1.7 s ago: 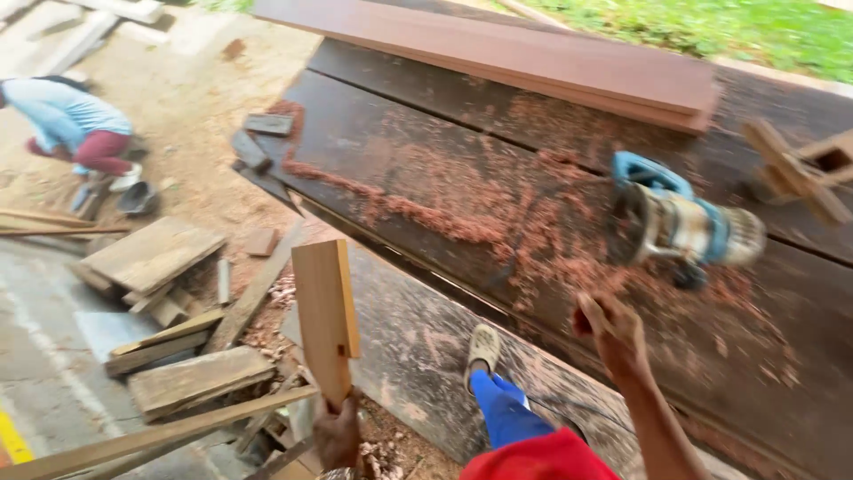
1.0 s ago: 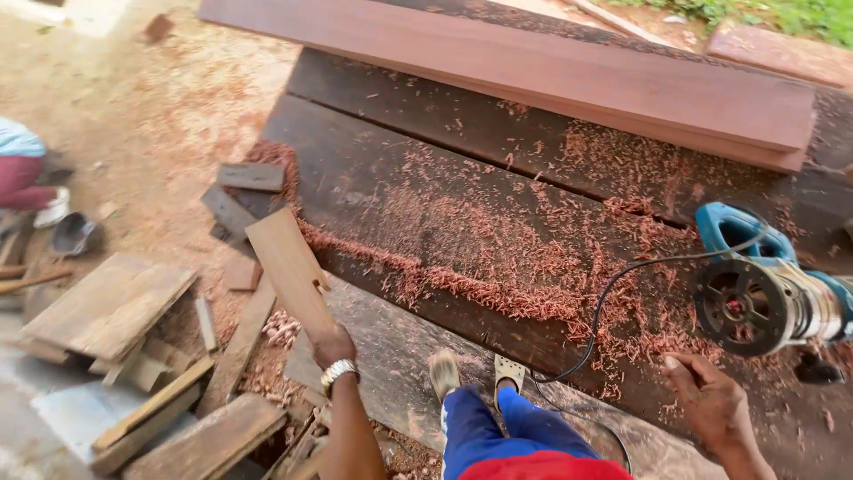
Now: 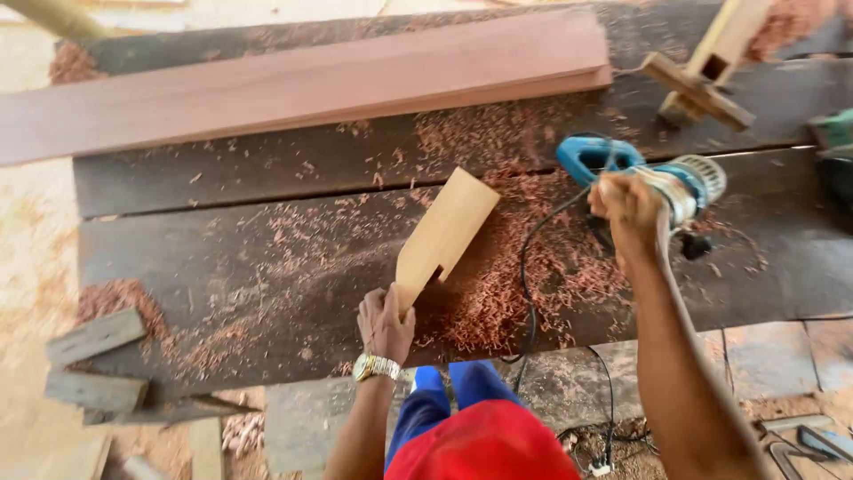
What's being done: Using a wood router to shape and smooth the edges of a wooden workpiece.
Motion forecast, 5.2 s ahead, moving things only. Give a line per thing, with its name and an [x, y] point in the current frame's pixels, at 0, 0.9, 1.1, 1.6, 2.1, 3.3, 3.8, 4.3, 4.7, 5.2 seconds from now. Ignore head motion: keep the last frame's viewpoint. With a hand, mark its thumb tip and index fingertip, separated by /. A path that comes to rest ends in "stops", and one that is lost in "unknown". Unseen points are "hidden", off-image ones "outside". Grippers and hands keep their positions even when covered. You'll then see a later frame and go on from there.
light notched wooden workpiece: [441, 237] [439, 217] [424, 210] [424, 210] [424, 210] [436, 207] [617, 397] [618, 299] [600, 270] [551, 257]
blue electric wood router: [660, 193] [665, 206] [684, 229] [685, 312] [592, 368] hidden hidden outside [643, 346] [650, 315]
left hand: [406, 310]/[388, 280] [418, 307]/[396, 280] [470, 308]/[455, 270] [545, 331]/[543, 321] [548, 281]/[554, 239] [448, 227]/[398, 177] [568, 394]/[591, 362] [573, 324]/[581, 261] [545, 306]/[560, 263] [552, 303]/[563, 283]
right hand: [603, 179]/[602, 178] [574, 170]/[626, 137] [602, 197]/[659, 170] [750, 302]/[749, 276] outside/[676, 449] unknown

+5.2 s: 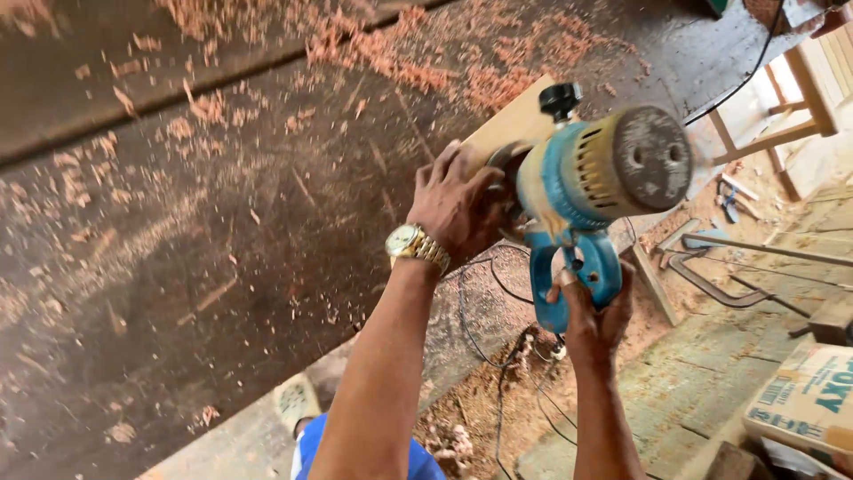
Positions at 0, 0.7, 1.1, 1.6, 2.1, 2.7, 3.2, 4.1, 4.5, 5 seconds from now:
light notched wooden workpiece: [504, 137] [488, 150] [481, 150] [481, 141] [479, 139] [478, 138] [477, 139] [469, 138] stops
blue electric wood router: [584, 187] [584, 187] [578, 184] [573, 176] [571, 175] [569, 172] [568, 171] [573, 167] [578, 161] [587, 153]
left hand: [498, 209]/[500, 181] [505, 206]/[501, 175] [505, 214]/[504, 177] [503, 199]/[503, 169] [499, 186]/[502, 169] [497, 186]/[501, 169] [498, 187]/[501, 168] [497, 190]/[494, 151] [485, 192]/[485, 150] [474, 192]/[483, 155]
right hand: [566, 275]/[585, 262] [564, 265]/[615, 231] [574, 250]/[599, 224] [552, 253]/[595, 221] [549, 251]/[591, 219] [548, 249]/[588, 219] [549, 247]/[589, 218] [556, 236]/[578, 222] [563, 231]/[587, 217] [573, 221]/[599, 206]

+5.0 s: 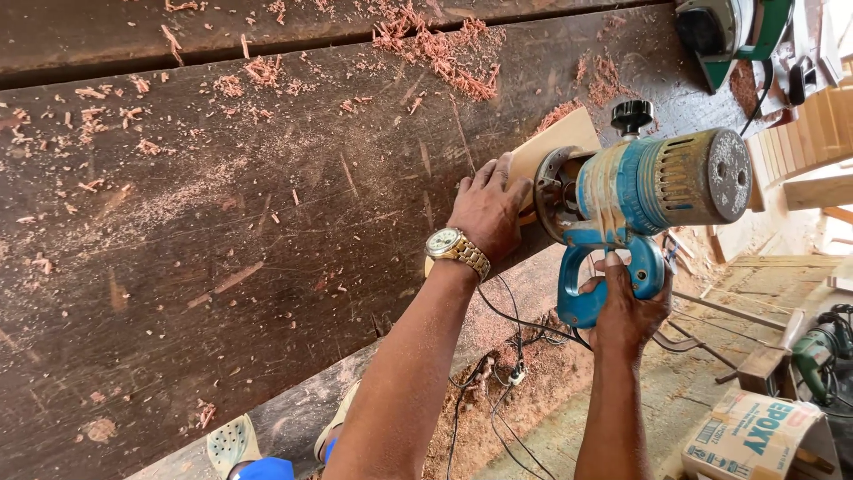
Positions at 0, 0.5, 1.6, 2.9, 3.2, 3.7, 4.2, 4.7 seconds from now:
light notched wooden workpiece: [534, 161] [531, 166] [512, 179] stops
blue electric wood router: [632, 193] [637, 188] [585, 246] [604, 222] [611, 212] [618, 203] [625, 195] [630, 191]
left hand: [512, 214]/[525, 180] [505, 213]/[519, 184] [490, 245]/[498, 211] [482, 246]/[495, 214] [483, 245]/[494, 214] [483, 242]/[491, 216] stops
right hand: [611, 256]/[636, 244] [614, 248]/[640, 238] [527, 312]/[554, 297] [556, 286]/[558, 290] [566, 275]/[572, 275] [575, 264]/[586, 259] [584, 256]/[594, 252] [590, 251]/[593, 256]

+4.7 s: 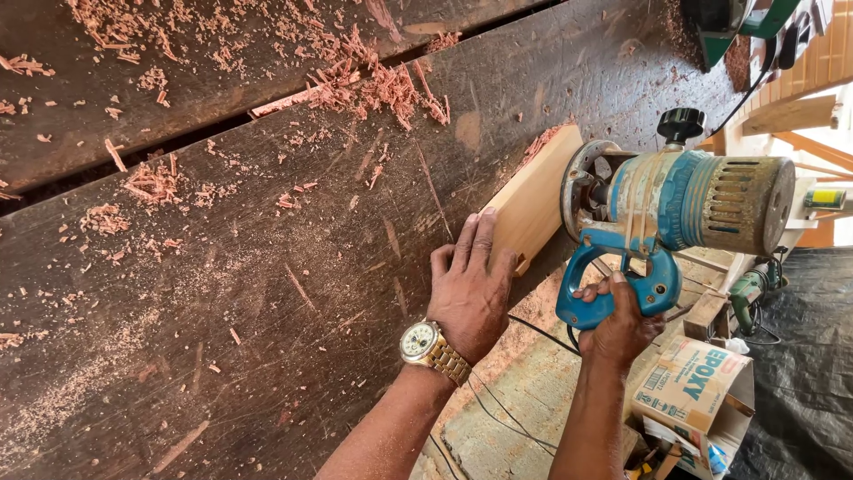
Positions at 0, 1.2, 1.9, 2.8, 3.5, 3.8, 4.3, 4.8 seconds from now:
light notched wooden workpiece: [532, 204] [557, 214] [555, 232] [560, 243] [540, 239] [535, 237] [532, 239] [525, 233]
blue electric wood router: [665, 208] [698, 293] [685, 357] [669, 308] [703, 306] [704, 301] [658, 295] [651, 289]
left hand: [499, 284]/[507, 253] [509, 286]/[514, 252] [520, 283]/[504, 242] [529, 320]/[521, 246] [505, 317]/[499, 275] [501, 316]/[486, 282] [473, 315]/[481, 258] [470, 301]/[477, 265]
right hand: [616, 275]/[619, 280] [658, 365]/[675, 353] [646, 431]/[650, 424] [639, 409]/[650, 393] [659, 411]/[671, 395] [658, 412]/[670, 397] [614, 402]/[627, 390] [597, 388]/[620, 370]

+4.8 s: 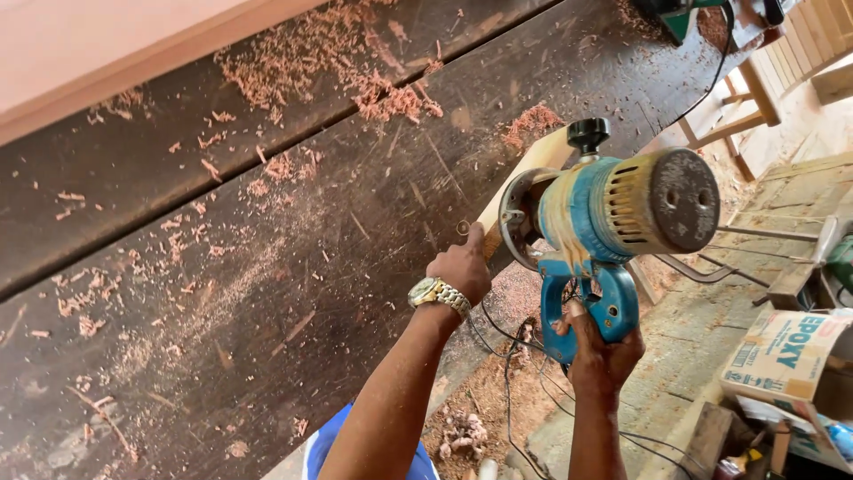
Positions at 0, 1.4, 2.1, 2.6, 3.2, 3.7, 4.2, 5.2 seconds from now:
blue electric wood router: [598, 220] [581, 211] [587, 203] [597, 190] [613, 166] [622, 149] [631, 138] [633, 131]
left hand: [471, 261]/[474, 234] [475, 250]/[472, 222] [473, 249]/[473, 221] [469, 248]/[470, 222] [470, 247]/[470, 221] [471, 249]/[469, 218] [471, 249]/[469, 217] [466, 253]/[465, 224]
right hand: [573, 305]/[589, 288] [561, 295]/[575, 286] [565, 284]/[578, 274] [576, 270]/[587, 261] [594, 242]/[604, 237] [605, 225]/[609, 226] [613, 212]/[621, 211] [615, 198]/[625, 188]

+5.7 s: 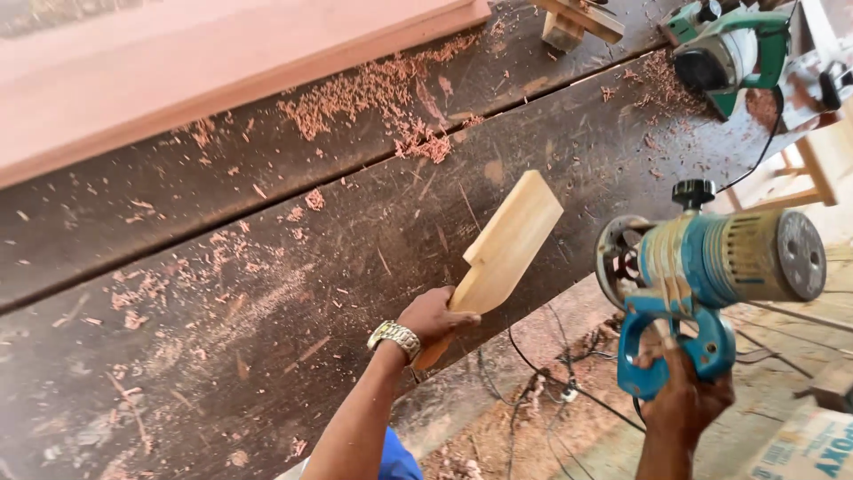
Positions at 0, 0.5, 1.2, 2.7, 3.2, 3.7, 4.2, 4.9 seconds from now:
light notched wooden workpiece: [504, 251] [501, 235] [504, 227] [506, 206] [508, 197] [492, 186] [486, 193] [485, 190]
blue electric wood router: [696, 271] [651, 281] [632, 281] [605, 302] [576, 256] [558, 250] [560, 254] [558, 247]
left hand: [479, 318]/[460, 306] [454, 308]/[439, 266] [457, 310]/[443, 280] [480, 298]/[463, 258] [477, 293]/[463, 250] [470, 285]/[458, 245] stops
right hand: [666, 336]/[689, 324] [635, 353]/[650, 343] [618, 360]/[626, 351] [592, 384]/[597, 370] [556, 336]/[569, 328] [532, 319]/[545, 306] [530, 322]/[545, 310] [529, 315]/[539, 310]

